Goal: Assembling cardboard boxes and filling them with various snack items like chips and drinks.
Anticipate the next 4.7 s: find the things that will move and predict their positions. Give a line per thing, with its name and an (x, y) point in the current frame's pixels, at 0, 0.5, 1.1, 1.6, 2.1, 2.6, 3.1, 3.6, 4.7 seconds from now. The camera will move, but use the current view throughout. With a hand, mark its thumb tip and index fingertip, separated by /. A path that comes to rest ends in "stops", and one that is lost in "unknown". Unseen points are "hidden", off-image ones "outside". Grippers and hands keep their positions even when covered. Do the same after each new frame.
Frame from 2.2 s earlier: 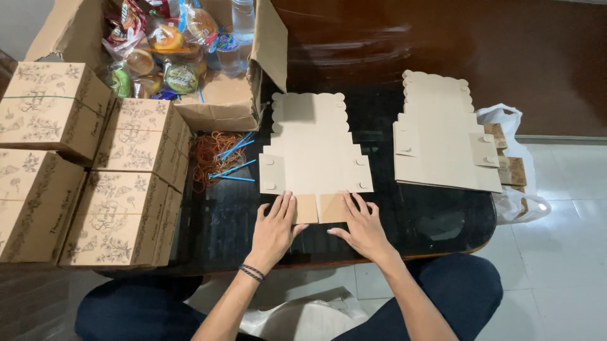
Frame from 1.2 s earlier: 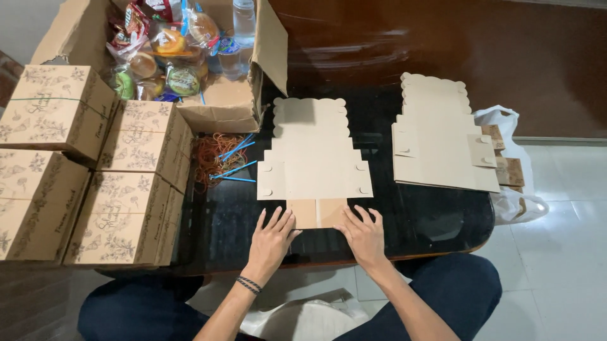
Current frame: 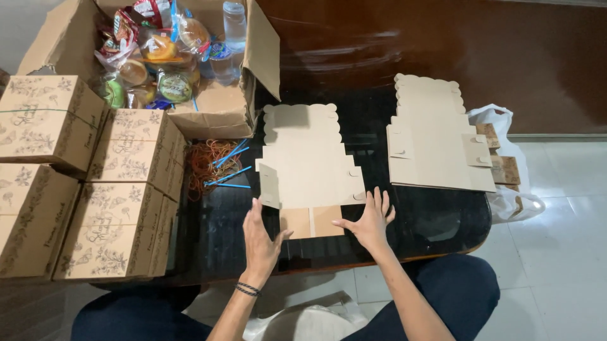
left hand: (289, 231)/(253, 199) (291, 227)/(282, 199) (288, 224)/(260, 190) (294, 225)/(264, 196) (288, 231)/(277, 205) (286, 228)/(261, 190) (286, 236)/(274, 176) (289, 237)/(277, 171) (289, 232)/(281, 210)
right hand: (333, 221)/(369, 193) (334, 223)/(364, 189) (338, 208)/(354, 207) (342, 211)/(342, 204) (330, 216)/(347, 190) (323, 219)/(342, 193) (317, 225)/(333, 174) (320, 227)/(332, 173) (323, 225)/(327, 205)

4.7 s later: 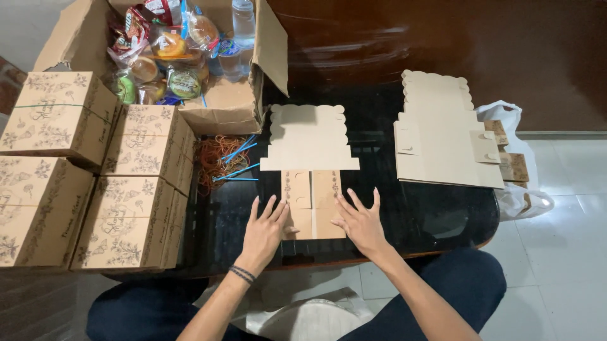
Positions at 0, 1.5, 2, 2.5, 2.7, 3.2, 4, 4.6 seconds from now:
flat cardboard box blank with scalloped lid: (309, 170) (312, 184) (311, 181) (314, 188) stops
left hand: (296, 228)/(288, 206) (291, 223)/(264, 161) (288, 216)/(269, 167) (290, 215)/(270, 170) (291, 220)/(266, 171) (290, 218)/(269, 178) (288, 211)/(271, 171) (287, 213)/(276, 154)
right hand: (330, 222)/(334, 201) (333, 218)/(368, 170) (335, 212)/(363, 171) (337, 218)/(366, 172) (338, 220)/(365, 170) (333, 204)/(354, 173) (330, 199)/(350, 162) (332, 200)/(346, 171)

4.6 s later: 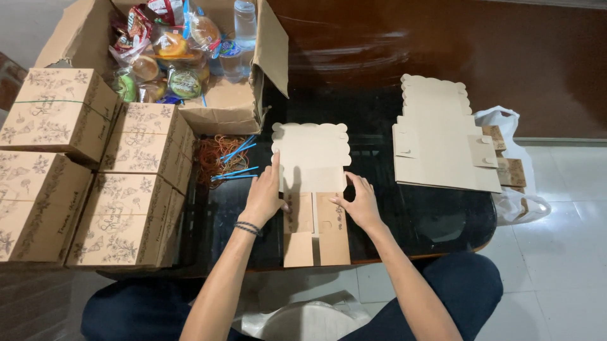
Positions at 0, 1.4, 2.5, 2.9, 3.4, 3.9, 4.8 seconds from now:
flat cardboard box blank with scalloped lid: (313, 192) (312, 193) (313, 215) stops
left hand: (285, 214)/(275, 154) (291, 212)/(289, 174) (291, 219)/(287, 218) (291, 209)/(268, 186) (295, 209)/(275, 181) (296, 210)/(284, 182) (286, 205)/(286, 164)
right hand: (330, 201)/(344, 173) (332, 203)/(336, 175) (335, 209)/(339, 213) (334, 203)/(364, 179) (331, 204)/(354, 180) (330, 204)/(345, 182) (329, 210)/(334, 168)

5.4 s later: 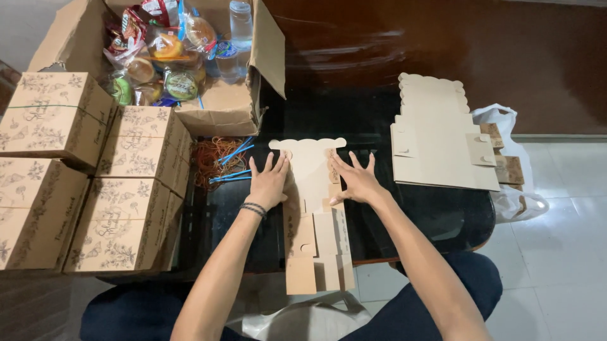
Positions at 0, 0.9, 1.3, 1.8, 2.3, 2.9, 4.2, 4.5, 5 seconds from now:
flat cardboard box blank with scalloped lid: (314, 211) (314, 210) (313, 210) (310, 191) (311, 188) (313, 186) (315, 181) stops
left hand: (285, 199)/(286, 160) (268, 273)/(274, 234) (294, 289)/(296, 274) (300, 263)/(310, 240) (310, 267)/(297, 228) (303, 256)/(290, 228) (288, 212)/(282, 220) (288, 214)/(281, 217) (290, 221)/(297, 209)
right hand: (328, 207)/(332, 163) (378, 233)/(374, 220) (347, 290)/(341, 268) (326, 263)/(321, 236) (326, 276)/(332, 224) (335, 273)/(331, 223) (331, 214)/(347, 218) (332, 214)/(351, 202) (316, 222)/(323, 201)

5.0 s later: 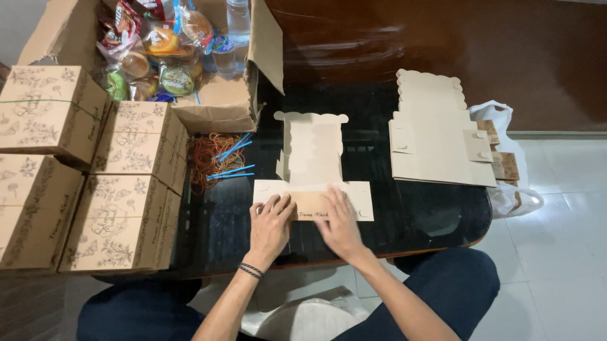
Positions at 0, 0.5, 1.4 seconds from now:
right hand: (314, 218)/(321, 197) (272, 230)/(285, 196) (320, 214)/(335, 191)

